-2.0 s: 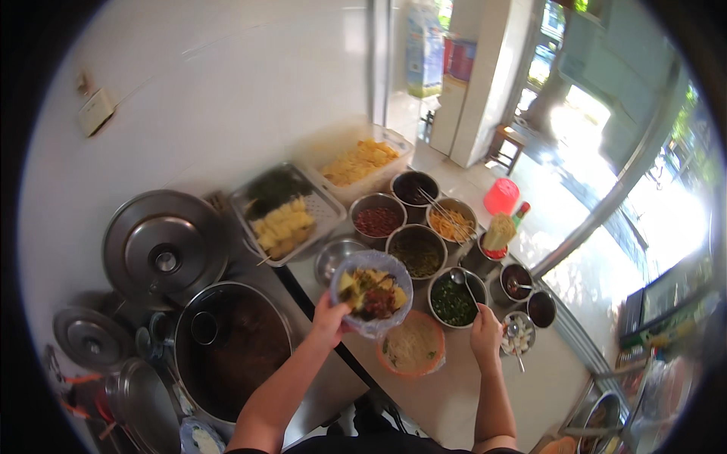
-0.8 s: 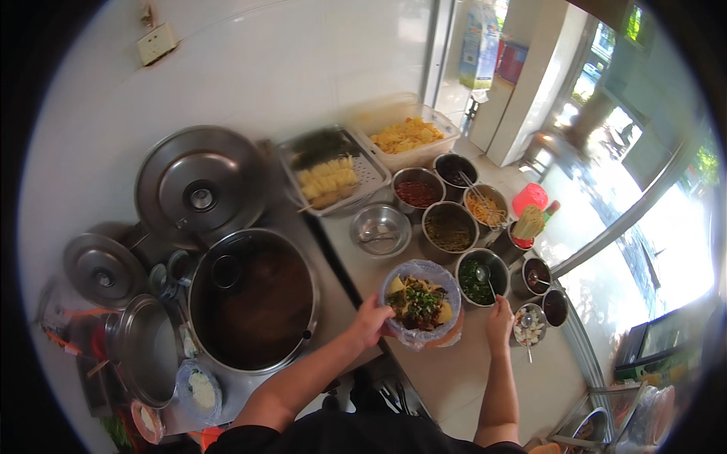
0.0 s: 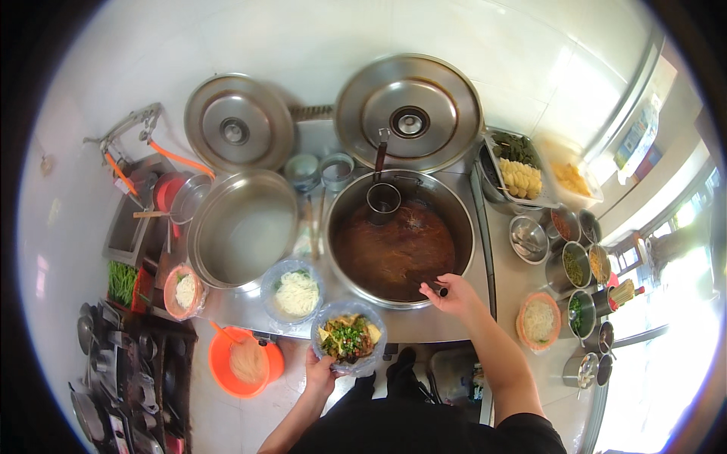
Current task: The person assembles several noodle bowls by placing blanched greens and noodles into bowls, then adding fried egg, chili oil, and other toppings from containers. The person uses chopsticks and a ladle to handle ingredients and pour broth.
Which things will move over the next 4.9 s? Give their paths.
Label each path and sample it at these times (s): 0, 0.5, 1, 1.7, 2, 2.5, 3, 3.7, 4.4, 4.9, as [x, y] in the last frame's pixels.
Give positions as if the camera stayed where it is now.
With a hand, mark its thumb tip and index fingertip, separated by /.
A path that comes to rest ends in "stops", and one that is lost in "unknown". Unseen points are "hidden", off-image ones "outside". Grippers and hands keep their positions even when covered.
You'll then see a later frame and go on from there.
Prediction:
blue plastic-lined bowl of noodles with toppings: [349, 338] [355, 328] stops
long-handled steel ladle: [429, 287] [418, 305] [441, 292] [426, 302] [448, 279] [439, 273] [437, 295] [447, 314] [439, 291] [431, 285]
left hand: [335, 359]/[325, 339] [346, 354]/[335, 338] [345, 357]/[331, 339] [344, 357]/[332, 344] [344, 357]/[331, 346] [345, 356]/[332, 347] stops
right hand: [437, 278]/[431, 282] [427, 314]/[430, 317] [477, 359]/[477, 332] [468, 353]/[461, 338] [474, 333]/[469, 323] [451, 307]/[452, 308] [458, 319]/[460, 319] [496, 362]/[490, 355] [453, 327]/[455, 321] [453, 310]/[462, 312]

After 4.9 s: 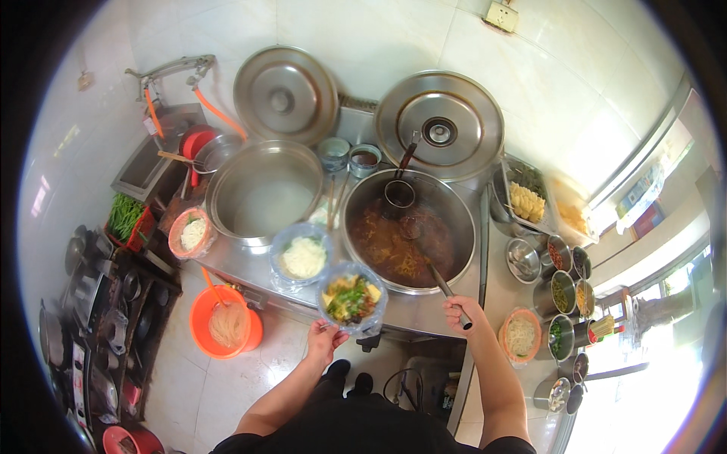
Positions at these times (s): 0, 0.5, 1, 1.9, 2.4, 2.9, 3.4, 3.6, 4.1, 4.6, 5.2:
long-handled steel ladle: [433, 270] [440, 280] [448, 307] [422, 348] [449, 285] [437, 291] [448, 294] [447, 298] [433, 336] [432, 339] [453, 290]
right hand: [447, 300]/[454, 303] [459, 320]/[461, 320] [493, 379]/[482, 359] [476, 437]/[475, 405] [475, 349]/[471, 327] [473, 321]/[475, 323] [496, 359]/[483, 341] [505, 373]/[489, 351] [502, 421]/[484, 393] [498, 417]/[479, 393] [486, 356]/[480, 335]

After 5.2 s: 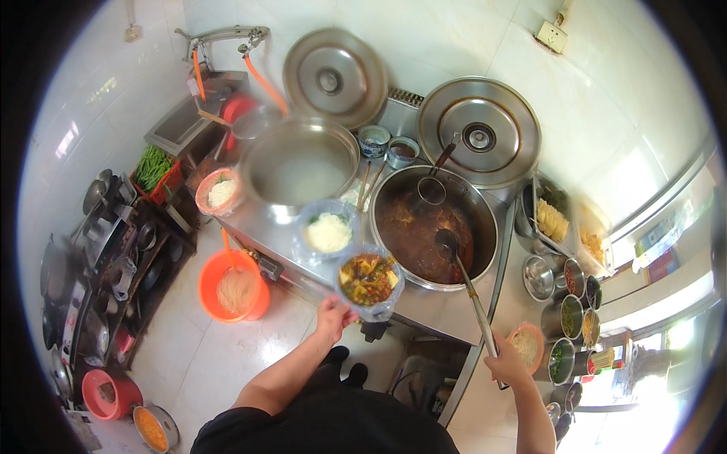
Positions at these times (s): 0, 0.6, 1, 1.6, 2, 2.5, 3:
long-handled steel ladle: [469, 289] [454, 269] [459, 278] [476, 299] [450, 328] [448, 330] [461, 304]
right hand: [489, 360]/[487, 339] [473, 320]/[473, 301] [479, 316]/[474, 310] [520, 389]/[510, 362] [497, 424]/[487, 394] [486, 423]/[482, 390] [503, 391]/[490, 365]

